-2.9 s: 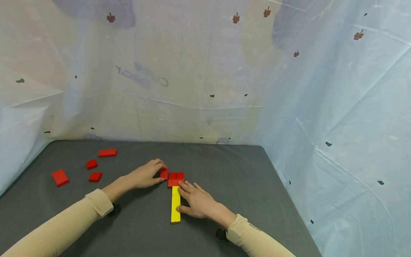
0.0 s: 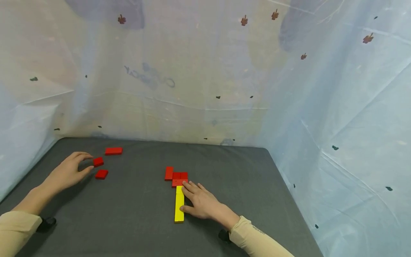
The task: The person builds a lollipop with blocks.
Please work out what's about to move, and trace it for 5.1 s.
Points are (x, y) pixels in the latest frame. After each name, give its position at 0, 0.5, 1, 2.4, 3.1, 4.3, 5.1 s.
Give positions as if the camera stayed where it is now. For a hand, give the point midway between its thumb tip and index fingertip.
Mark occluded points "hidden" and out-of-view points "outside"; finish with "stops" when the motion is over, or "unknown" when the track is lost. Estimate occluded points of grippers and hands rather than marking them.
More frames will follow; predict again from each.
red rectangular block: (68, 173) (67, 173) (69, 173) (107, 161) (136, 157) (177, 158) (192, 165)
left hand: (89, 164) (70, 171) (66, 173) (104, 162) (134, 160) (175, 160) (191, 167)

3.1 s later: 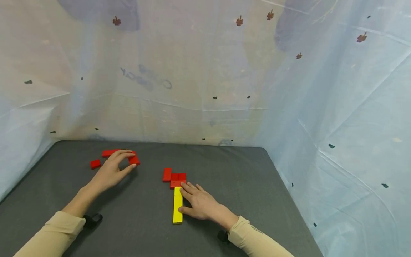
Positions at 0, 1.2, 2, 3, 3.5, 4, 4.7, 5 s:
red rectangular block: (134, 158) (175, 159) (190, 165) (190, 170) (190, 171) stops
left hand: (132, 161) (173, 161) (189, 168) (189, 168) (188, 170) stops

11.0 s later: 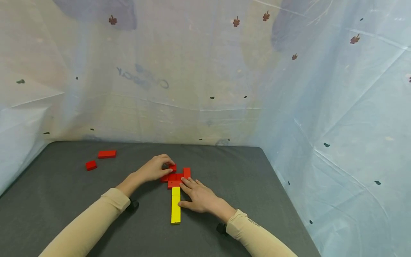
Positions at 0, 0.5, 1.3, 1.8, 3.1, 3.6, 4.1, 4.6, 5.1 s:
small red square block: (91, 165) (91, 165) (91, 165) (91, 165) (91, 165) (91, 165) (92, 165) (103, 162) (125, 161)
left hand: (170, 170) (170, 172) (170, 171) (158, 165) (97, 162) (90, 165) (91, 165) (102, 162) (123, 162)

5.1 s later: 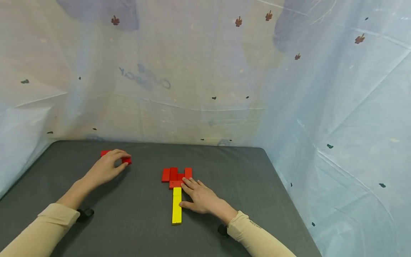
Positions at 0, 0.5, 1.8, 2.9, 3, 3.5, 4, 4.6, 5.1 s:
small red square block: (127, 161) (147, 162) (181, 166) (182, 170) stops
left hand: (125, 162) (146, 162) (180, 167) (181, 172) (181, 172) (173, 165) (151, 156) (120, 152) (108, 152)

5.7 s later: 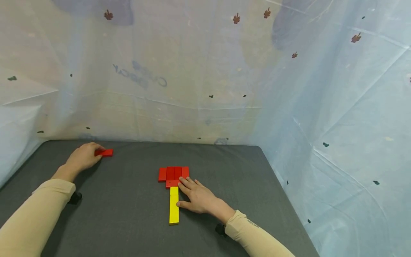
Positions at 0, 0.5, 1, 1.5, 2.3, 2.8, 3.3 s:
red rectangular block: (104, 153) (106, 154) (122, 153) (141, 156) (165, 157) (172, 161) (174, 163)
left hand: (98, 154) (101, 155) (117, 155) (136, 158) (161, 159) (168, 162) (170, 164)

